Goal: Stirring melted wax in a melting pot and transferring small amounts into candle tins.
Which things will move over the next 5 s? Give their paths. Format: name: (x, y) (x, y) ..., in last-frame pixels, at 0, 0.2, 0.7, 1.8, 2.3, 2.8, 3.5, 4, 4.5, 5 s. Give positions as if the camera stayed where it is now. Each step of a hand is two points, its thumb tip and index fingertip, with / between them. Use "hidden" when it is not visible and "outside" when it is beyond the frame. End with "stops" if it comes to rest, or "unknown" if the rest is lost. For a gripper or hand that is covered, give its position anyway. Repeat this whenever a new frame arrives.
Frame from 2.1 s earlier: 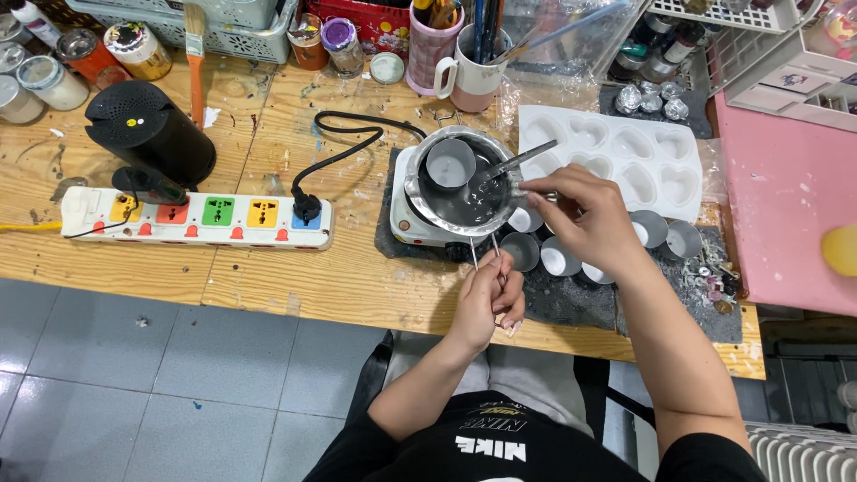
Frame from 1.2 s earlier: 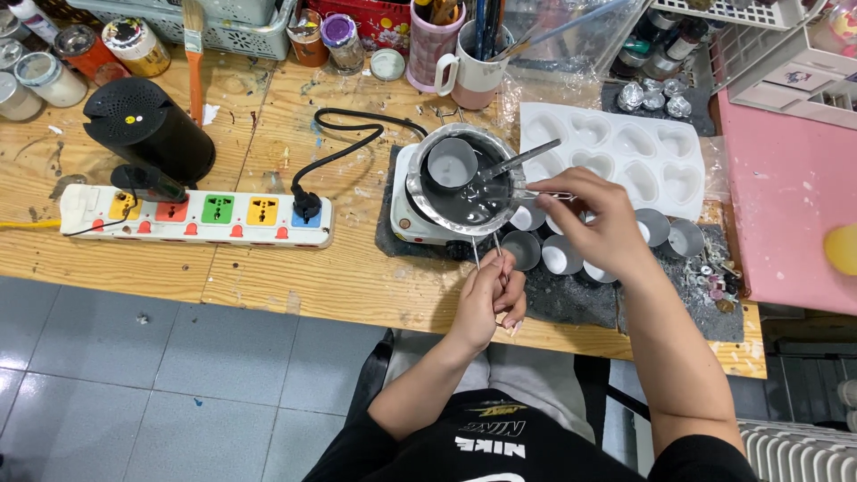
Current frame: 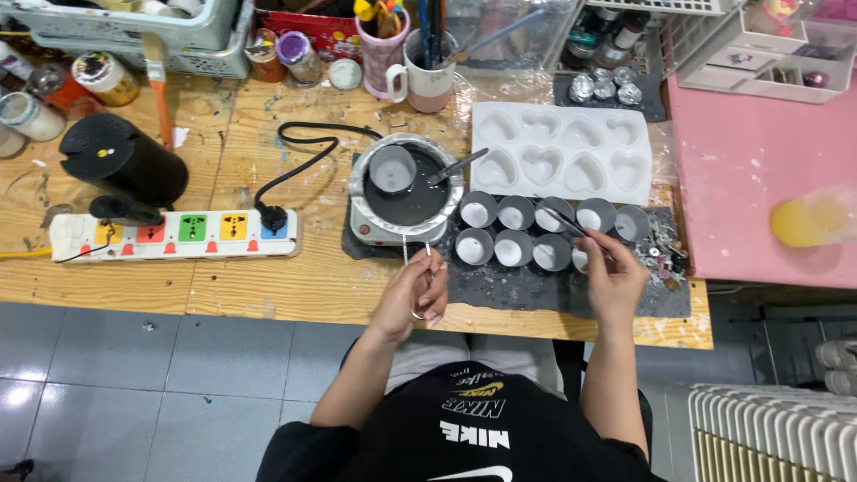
metal tweezers: (565, 222) (557, 217) (547, 229) stops
metal spoon: (455, 166) (455, 166) (455, 166) (469, 185) (447, 191) (433, 196) (435, 184) (440, 183) (447, 194) (431, 200)
right hand: (587, 241)/(586, 230) (564, 245)/(564, 233) (546, 240)/(552, 228) (515, 153)/(499, 161) (491, 191)/(482, 192) (455, 192)/(445, 183) (465, 210)/(452, 199) (464, 203)/(457, 195) (475, 212)/(471, 207) (464, 219)/(456, 211)

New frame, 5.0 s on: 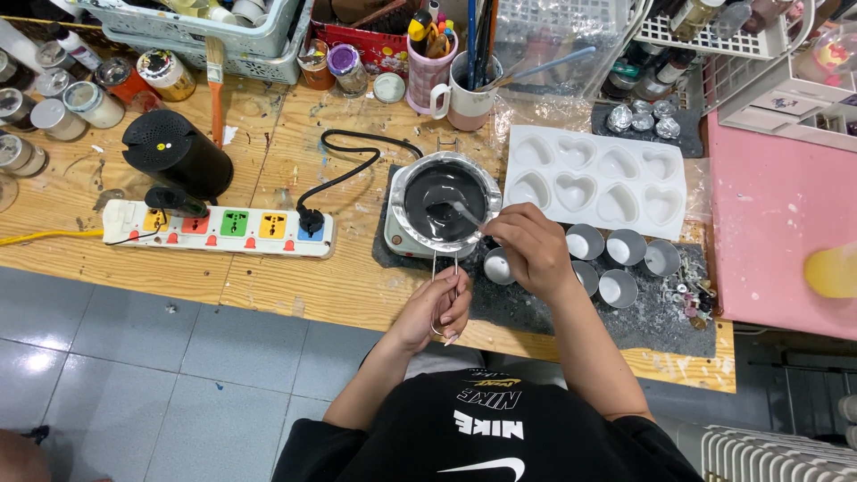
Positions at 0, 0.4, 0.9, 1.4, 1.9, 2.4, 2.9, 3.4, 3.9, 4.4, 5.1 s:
metal spoon: (463, 213) (480, 216) (459, 220) (466, 208) (482, 215) (470, 230) (467, 217) (481, 213) (486, 222) (480, 227) (479, 222)
right hand: (496, 234)/(490, 227) (504, 241)/(498, 231) (493, 243)/(486, 234) (497, 238)/(487, 224) (502, 245)/(496, 233) (504, 249)/(499, 241) (500, 243)/(494, 234) (501, 247)/(499, 234) (510, 257)/(508, 248) (504, 254)/(504, 245) (504, 255)/(501, 242)

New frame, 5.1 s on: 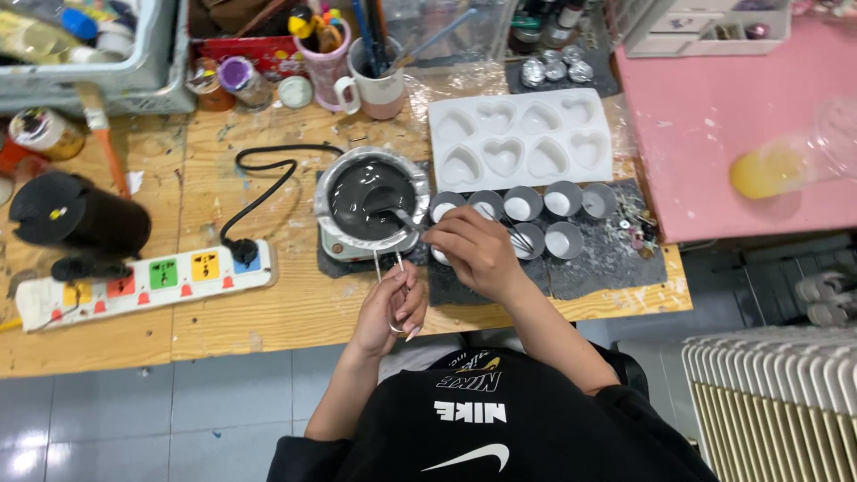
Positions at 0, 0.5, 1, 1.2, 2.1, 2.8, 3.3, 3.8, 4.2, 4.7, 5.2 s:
metal spoon: (403, 218) (416, 209) (419, 215) (420, 205) (417, 197) (415, 206) (421, 199) (425, 205) (429, 203) (431, 202) (420, 199)
right hand: (437, 245)/(428, 234) (443, 244)/(433, 228) (444, 247)/(436, 234) (438, 238)/(434, 227) (449, 227)/(448, 222) (460, 193)/(445, 198) (464, 199)/(453, 197) (462, 186)/(449, 192) (473, 181)/(457, 187) (477, 187)/(463, 189) (472, 197)/(460, 195)

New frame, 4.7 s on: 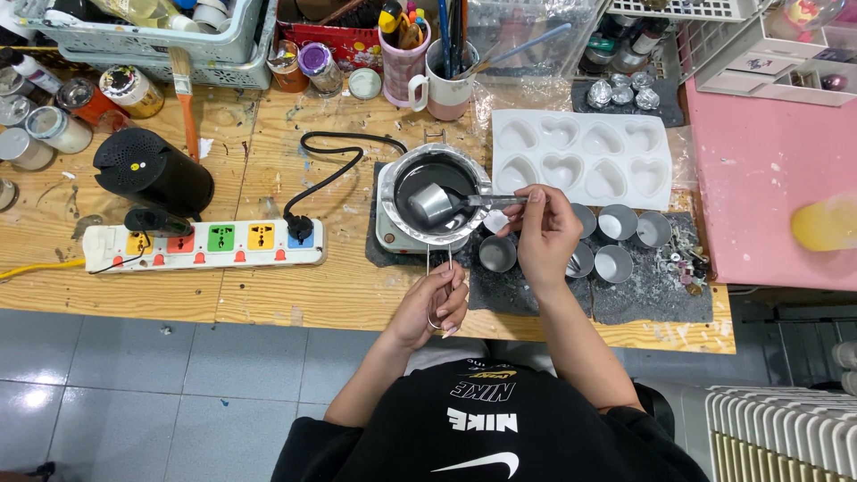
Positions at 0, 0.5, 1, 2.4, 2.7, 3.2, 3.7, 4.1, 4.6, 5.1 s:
metal spoon: (485, 201) (477, 196) (464, 207) (466, 201) (472, 204) (474, 203) (487, 188) (484, 193) (477, 202) (468, 201)
small round candle tin: (431, 204) (434, 196) hidden hidden (417, 202) (417, 197) (427, 180) (425, 188) (420, 210) (423, 205)
right hand: (534, 192)/(518, 192) (530, 201)/(517, 198) (491, 219)/(484, 217) (498, 212)/(491, 211) (510, 197)/(496, 198) (525, 193)/(505, 196) (543, 182)/(522, 185) (542, 189)/(522, 190) (534, 202)/(516, 202) (530, 226)/(519, 226)

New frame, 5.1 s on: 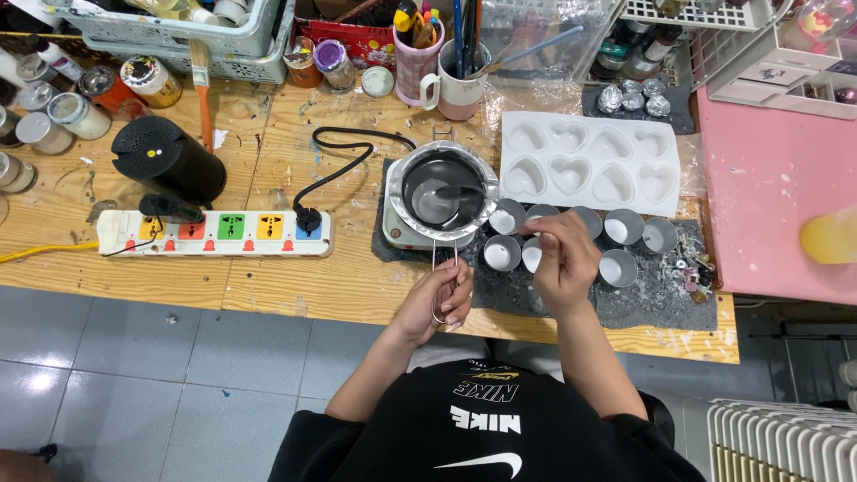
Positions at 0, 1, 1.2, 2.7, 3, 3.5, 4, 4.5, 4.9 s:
metal tweezers: hidden hidden hidden hidden (556, 230) (477, 211) (465, 206) (473, 220) (474, 221)
metal spoon: (479, 198) (487, 202) (487, 204) (481, 179) stops
right hand: (541, 224)/(530, 224) (532, 201)/(519, 199) (534, 203)/(522, 203) (573, 243)/(583, 231) (555, 240)/(559, 221) (469, 203)/(479, 196) (479, 226)/(473, 217) (492, 248)/(481, 249) (496, 249)/(483, 246)

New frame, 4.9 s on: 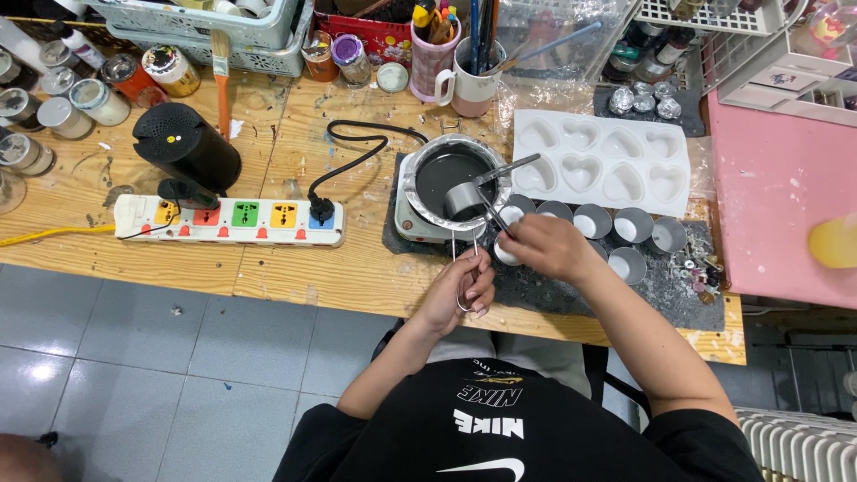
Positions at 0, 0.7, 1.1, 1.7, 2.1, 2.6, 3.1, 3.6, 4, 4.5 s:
metal tweezers: (493, 213) (511, 198) (487, 198) (470, 216) (477, 221) (480, 226) (499, 214) (487, 206) (523, 185) (552, 217)
small round candle tin: (463, 201) (460, 196) (460, 194) (450, 193) (451, 197) (451, 190) (451, 191) (444, 171) stops
right hand: (513, 242)/(500, 238) (495, 200)/(503, 182) (489, 207)/(487, 195) (487, 239)/(487, 233) (486, 234)/(494, 230) (484, 237)/(492, 232) (492, 218)/(504, 208) (482, 210)/(493, 200) (520, 190)/(528, 185) (563, 223)/(566, 214)

